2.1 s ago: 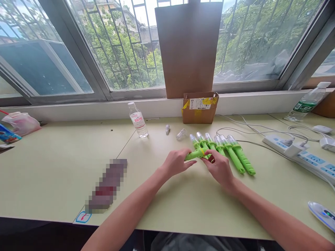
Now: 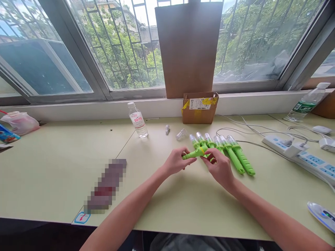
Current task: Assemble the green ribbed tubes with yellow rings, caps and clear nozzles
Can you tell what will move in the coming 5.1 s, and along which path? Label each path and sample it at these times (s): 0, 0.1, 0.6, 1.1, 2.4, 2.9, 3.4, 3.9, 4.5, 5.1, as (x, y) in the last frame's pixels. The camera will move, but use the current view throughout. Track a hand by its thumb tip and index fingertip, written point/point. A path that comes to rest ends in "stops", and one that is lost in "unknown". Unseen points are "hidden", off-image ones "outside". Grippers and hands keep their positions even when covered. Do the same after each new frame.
left hand: (197, 159)/(191, 159) (197, 159)/(191, 159) (196, 156)/(193, 161) (198, 161)/(192, 157) (197, 160)/(191, 159) (194, 153)/(190, 164) (195, 153)/(193, 163) (196, 154)/(193, 163) stops

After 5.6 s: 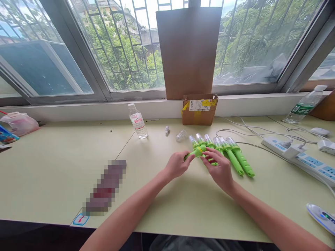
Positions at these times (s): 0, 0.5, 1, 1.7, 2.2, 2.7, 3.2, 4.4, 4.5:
green ribbed tube with yellow ring: (195, 153) (188, 159) (187, 161) (187, 163) (187, 163) (187, 163) (186, 162) (190, 155) (192, 153)
left hand: (194, 155)/(191, 162) (191, 152)/(190, 166) (191, 156)/(188, 169) (192, 158)/(186, 170) (192, 158)/(187, 170) (192, 157)/(184, 170) (190, 156)/(184, 169) (192, 160)/(187, 157) (192, 157)/(189, 155)
right hand: (203, 158)/(202, 156) (202, 160)/(200, 153) (198, 162)/(198, 156) (198, 162)/(197, 159) (198, 162)/(197, 159) (198, 162)/(199, 159) (199, 164)/(198, 159) (202, 159)/(199, 152) (203, 158)/(200, 150)

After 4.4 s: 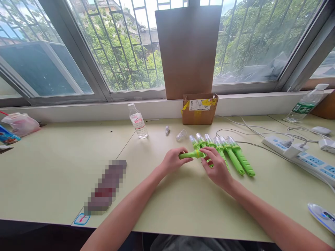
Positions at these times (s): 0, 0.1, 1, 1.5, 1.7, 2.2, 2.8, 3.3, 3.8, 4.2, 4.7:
green ribbed tube with yellow ring: (191, 155) (192, 153) (204, 164) (205, 164) (205, 164) (205, 164) (203, 163) (189, 151) (190, 154) stops
small translucent white nozzle: (167, 130) (167, 130) (167, 130) (167, 130) (167, 130) (171, 129) (176, 128) (180, 124) (186, 138) stops
left hand: (193, 160)/(187, 157) (192, 157)/(189, 154) (184, 149)/(184, 145) (172, 140)/(172, 134) (172, 137)/(171, 131) (168, 137)/(169, 133) (176, 121)/(173, 123) (178, 116)/(177, 119) (191, 130)/(185, 131) (189, 133)/(184, 134) (190, 140)/(188, 140)
right hand: (203, 159)/(199, 152) (204, 158)/(200, 150) (203, 160)/(210, 144) (203, 164)/(211, 146) (202, 166)/(211, 147) (202, 166)/(210, 147) (199, 165)/(210, 145) (187, 156)/(188, 139) (186, 156)/(189, 157) stops

